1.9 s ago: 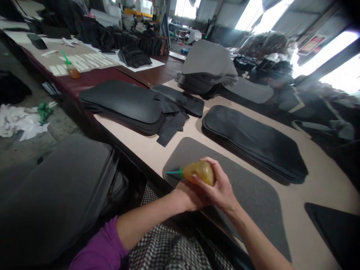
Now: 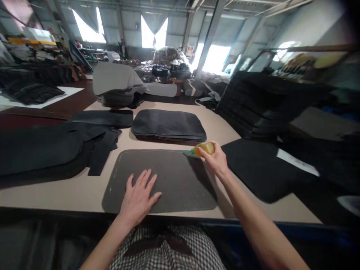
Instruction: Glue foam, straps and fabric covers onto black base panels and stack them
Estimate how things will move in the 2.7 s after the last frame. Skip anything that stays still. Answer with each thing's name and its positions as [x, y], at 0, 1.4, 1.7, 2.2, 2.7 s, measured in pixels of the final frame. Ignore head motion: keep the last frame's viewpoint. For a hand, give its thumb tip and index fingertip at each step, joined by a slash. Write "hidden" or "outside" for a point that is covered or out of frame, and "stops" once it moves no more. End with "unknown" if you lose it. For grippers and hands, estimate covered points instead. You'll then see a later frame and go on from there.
amber glue bottle with green nozzle: [204, 149] [265, 198] [249, 183] [168, 192] [135, 199]
left hand: [159, 193]/[158, 176] [159, 193]/[157, 176] [160, 193]/[158, 177] [128, 178]/[133, 171] [127, 187]/[130, 179]
right hand: [199, 148]/[207, 143] [265, 197]/[269, 190] [243, 180]/[256, 176] [169, 193]/[172, 181] [129, 204]/[140, 185]

